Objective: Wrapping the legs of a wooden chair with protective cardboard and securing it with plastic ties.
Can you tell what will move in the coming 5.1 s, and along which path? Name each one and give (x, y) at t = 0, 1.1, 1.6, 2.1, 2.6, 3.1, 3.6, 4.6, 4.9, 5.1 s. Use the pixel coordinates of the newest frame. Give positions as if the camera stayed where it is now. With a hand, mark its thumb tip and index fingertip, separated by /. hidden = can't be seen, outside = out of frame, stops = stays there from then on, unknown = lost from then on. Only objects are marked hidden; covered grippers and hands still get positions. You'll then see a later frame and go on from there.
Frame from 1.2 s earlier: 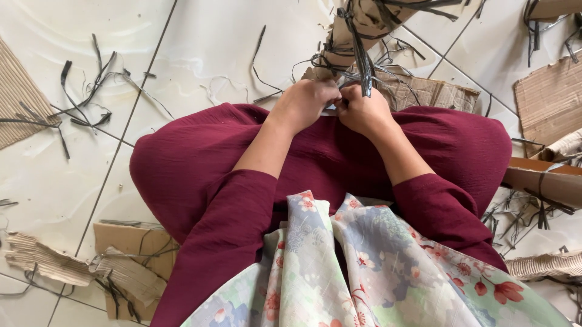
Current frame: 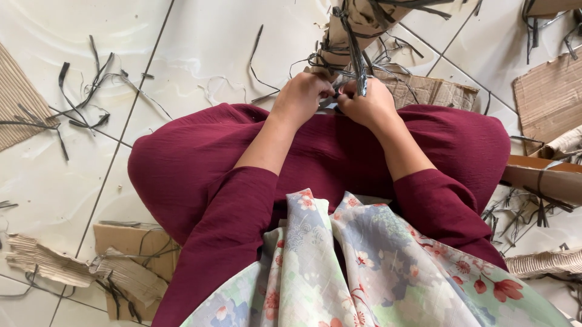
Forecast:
left hand: (319, 92)/(329, 95) (322, 93)/(330, 91) (318, 92)/(323, 94) (316, 95)/(326, 95) (330, 87)/(334, 87) (332, 88)/(333, 85) (328, 86)/(330, 82) stops
right hand: (340, 97)/(341, 96) (326, 107)/(327, 106) (337, 95)/(338, 83) (338, 98)/(336, 87) (335, 96)/(334, 90) stops

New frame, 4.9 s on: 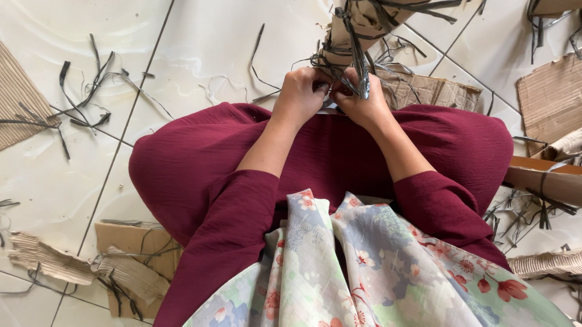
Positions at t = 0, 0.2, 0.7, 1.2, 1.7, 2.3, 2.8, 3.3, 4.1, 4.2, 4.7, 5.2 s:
black plastic tie: (338, 78) (338, 78) (338, 79) (338, 78) (338, 78) (338, 78) (338, 78) (331, 86) (334, 85) (334, 84) (336, 83) (333, 89)
left hand: (329, 86)/(331, 82) (329, 85)/(331, 83) (328, 86)/(329, 85) (328, 86)/(329, 83) (328, 86)/(330, 82) (328, 88)/(332, 84) (325, 85)/(329, 80) (318, 84)/(319, 81) (321, 96)/(308, 79) (324, 94)/(306, 77) (301, 84)/(293, 74) (276, 74)/(265, 61)
right hand: (334, 94)/(332, 87) (335, 93)/(333, 87) (335, 92)/(333, 86) (335, 93)/(333, 86) (335, 92)/(332, 86) (338, 91)/(335, 85) (336, 89)/(333, 84) (326, 98)/(329, 97) (334, 97)/(326, 89) (331, 94)/(327, 87) (337, 93)/(336, 87) (393, 90)/(393, 72)

